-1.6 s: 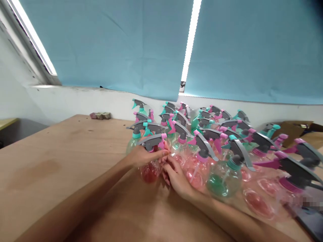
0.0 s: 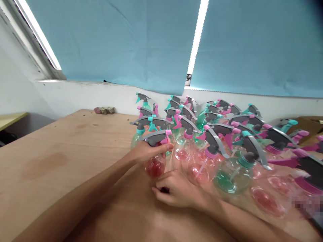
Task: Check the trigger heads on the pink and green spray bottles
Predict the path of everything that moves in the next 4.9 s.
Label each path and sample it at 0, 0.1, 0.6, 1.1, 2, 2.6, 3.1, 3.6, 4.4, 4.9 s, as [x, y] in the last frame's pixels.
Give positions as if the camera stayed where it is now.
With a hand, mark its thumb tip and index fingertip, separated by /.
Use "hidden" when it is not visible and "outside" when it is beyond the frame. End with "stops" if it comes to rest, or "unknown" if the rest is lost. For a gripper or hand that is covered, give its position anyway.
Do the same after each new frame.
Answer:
left hand: [173, 145]/[166, 150] [174, 144]/[165, 153] [175, 144]/[173, 151] [173, 144]/[174, 150] [173, 144]/[173, 150] [173, 144]/[173, 150] [175, 145]/[166, 153] [175, 146]/[168, 154] [173, 144]/[172, 152] [175, 145]/[173, 152]

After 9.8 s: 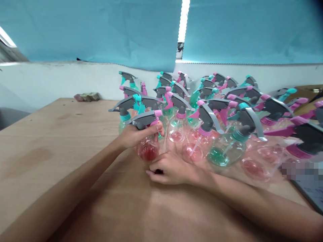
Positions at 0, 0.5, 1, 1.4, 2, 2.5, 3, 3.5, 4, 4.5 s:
left hand: [165, 127]/[161, 136] [165, 127]/[161, 135] [165, 127]/[161, 135] [165, 126]/[161, 136] [165, 127]/[161, 136] [164, 127]/[161, 135] [163, 128]/[154, 138] [164, 127]/[160, 136] [164, 126]/[163, 134] [165, 126]/[164, 133]

